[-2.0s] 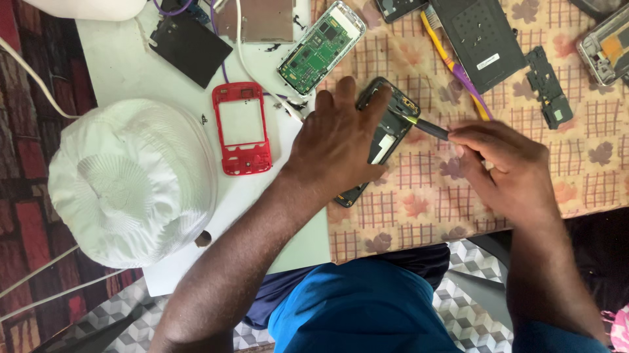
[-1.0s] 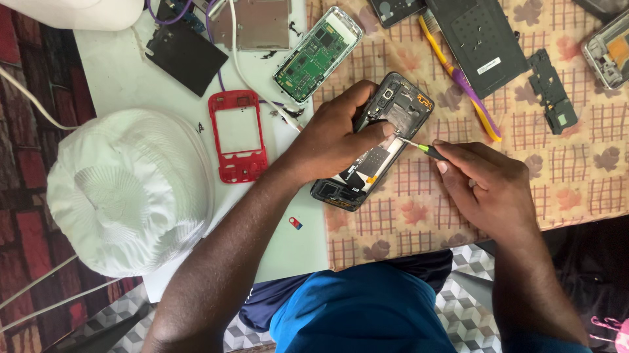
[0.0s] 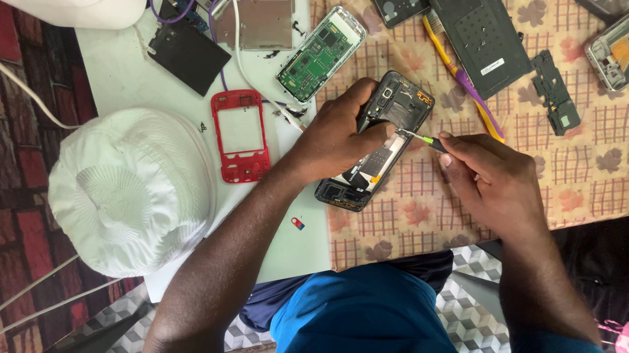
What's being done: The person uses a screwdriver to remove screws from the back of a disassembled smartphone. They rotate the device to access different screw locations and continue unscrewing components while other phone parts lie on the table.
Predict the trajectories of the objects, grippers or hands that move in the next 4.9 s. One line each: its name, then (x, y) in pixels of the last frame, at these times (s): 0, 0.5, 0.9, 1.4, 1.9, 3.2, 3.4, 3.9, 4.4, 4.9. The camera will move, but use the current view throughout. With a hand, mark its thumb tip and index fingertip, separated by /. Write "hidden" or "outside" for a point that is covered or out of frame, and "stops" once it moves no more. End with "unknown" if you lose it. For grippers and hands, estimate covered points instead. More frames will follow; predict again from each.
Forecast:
black smartphone with back cover removed: (375, 142) (420, 118) (372, 138) (375, 127) (389, 126) (376, 122) stops
black and green screwdriver: (442, 146) (466, 139) (493, 140) (509, 142) (512, 140) (473, 82) (466, 96) (465, 102) (459, 106) (460, 107)
left hand: (389, 129)/(382, 96) (422, 144)/(426, 115) (404, 131)/(409, 109) (413, 145)/(414, 123) (421, 133)/(427, 112) (383, 105)/(378, 68) (383, 111)/(370, 50) (381, 109)/(366, 46) (380, 108)/(367, 52) (382, 109)/(367, 46)
right hand: (447, 158)/(445, 138) (466, 147)/(466, 134) (490, 150)/(498, 140) (502, 149)/(511, 140) (508, 150)/(514, 137) (482, 73)/(530, 31) (483, 94)/(536, 61) (479, 106)/(524, 67) (470, 115)/(510, 80) (473, 113)/(517, 80)

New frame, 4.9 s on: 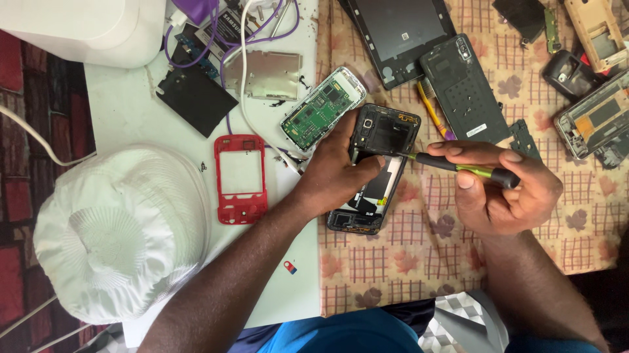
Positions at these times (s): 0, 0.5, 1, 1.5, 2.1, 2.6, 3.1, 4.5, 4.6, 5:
right hand: (467, 173)/(508, 150) (463, 174)/(503, 151) (461, 177)/(500, 154) (466, 175)/(504, 156) (459, 181)/(499, 162) (441, 187)/(500, 173) (434, 167)/(505, 157) (432, 173)/(518, 175) (432, 179)/(519, 171) (431, 175)/(520, 165)

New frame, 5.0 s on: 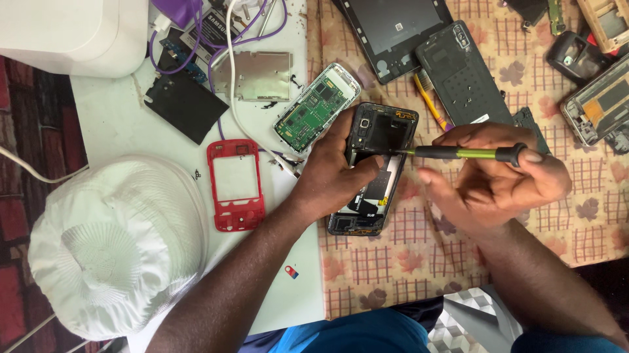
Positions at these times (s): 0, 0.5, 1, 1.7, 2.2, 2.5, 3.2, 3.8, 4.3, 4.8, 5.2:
black and green screwdriver: (459, 153) (465, 144) (469, 143) (466, 141) (462, 150) (460, 153) (461, 152) (462, 154) (456, 162) (459, 155) (459, 156)
left hand: (380, 161)/(364, 100) (380, 160)/(370, 110) (380, 162)/(370, 107) (381, 161)/(369, 107) (381, 161)/(370, 109) (380, 162)/(373, 112) stops
right hand: (427, 170)/(516, 156) (448, 141)/(527, 135) (448, 146)/(532, 139) (440, 151)/(535, 137) (442, 159)/(520, 145) (434, 154)/(520, 143) (426, 161)/(519, 150) (433, 158)/(518, 141) (435, 164)/(511, 156) (435, 161)/(519, 151) (429, 162)/(519, 154)

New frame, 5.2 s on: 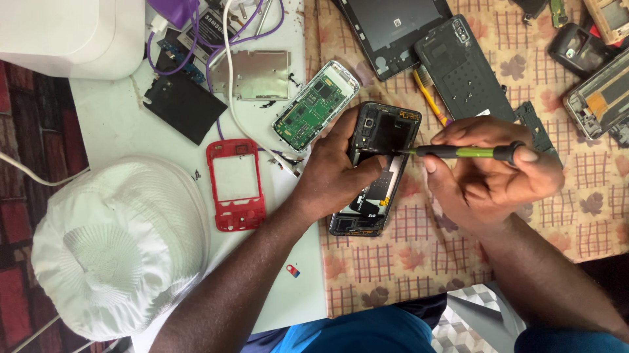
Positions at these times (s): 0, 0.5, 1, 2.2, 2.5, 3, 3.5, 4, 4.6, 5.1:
black and green screwdriver: (458, 152) (455, 154) (462, 154) (405, 110) (377, 102) (375, 112) (392, 106) (382, 95) (416, 88) (427, 98)
right hand: (428, 158)/(517, 148) (420, 171)/(507, 151) (437, 153)/(515, 148) (391, 135)/(412, 71) (369, 125)/(353, 50) (378, 137)/(360, 74) (393, 130)/(397, 64) (381, 120)/(369, 45) (409, 102)/(425, 30) (419, 118)/(456, 54)

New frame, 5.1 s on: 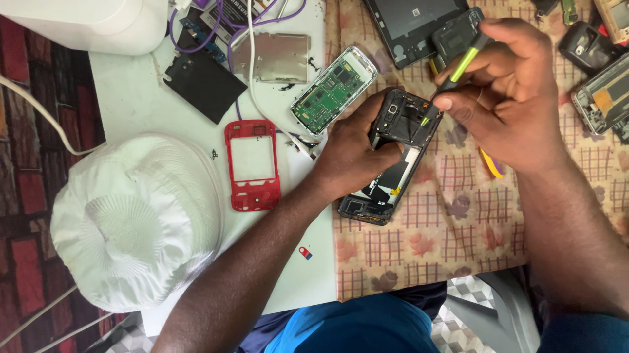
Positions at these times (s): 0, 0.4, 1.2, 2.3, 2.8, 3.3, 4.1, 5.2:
black and green screwdriver: (452, 80) (431, 79) (394, 81) (398, 86) (375, 99) (366, 105) (367, 116) (432, 132)
left hand: (397, 144)/(397, 91) (398, 146)/(397, 92) (395, 147)/(395, 91) (395, 146)/(394, 91) (396, 151)/(391, 117) (396, 146)/(389, 112) (397, 148)/(389, 127) (403, 143)/(400, 89)
right hand: (441, 102)/(487, 35) (428, 96)/(450, 21) (395, 100)/(375, 34) (400, 104)/(382, 39) (380, 118)/(340, 69) (369, 126)/(317, 86) (368, 127)/(323, 98) (418, 144)/(434, 132)

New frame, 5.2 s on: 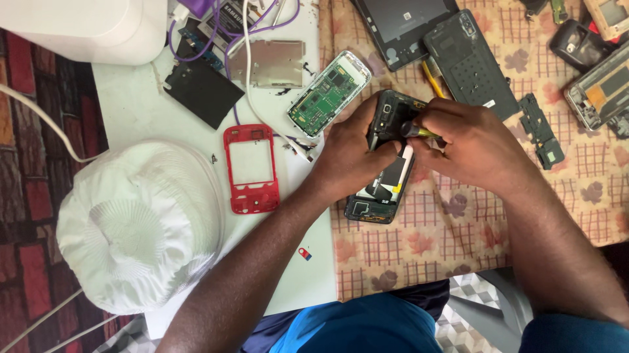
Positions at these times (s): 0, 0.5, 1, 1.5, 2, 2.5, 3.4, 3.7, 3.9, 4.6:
black and green screwdriver: (425, 132) (411, 140) (571, 95) (506, 86) (528, 91) (564, 82) (496, 122) (479, 124) (481, 127) (468, 126)
left hand: (396, 144)/(390, 91) (397, 146)/(390, 92) (392, 145)/(389, 97) (394, 146)/(392, 99) (393, 149)/(392, 100) (389, 162)/(401, 93) (404, 135)/(378, 106) (402, 133)/(377, 109) stops
right hand: (411, 144)/(426, 132) (406, 141)/(421, 132) (541, 94)/(548, 94) (492, 80)/(489, 80) (497, 87)/(507, 89) (542, 89)/(521, 68) (506, 129)/(550, 78) (481, 130)/(517, 89) (488, 134)/(522, 97) (471, 142)/(495, 117)

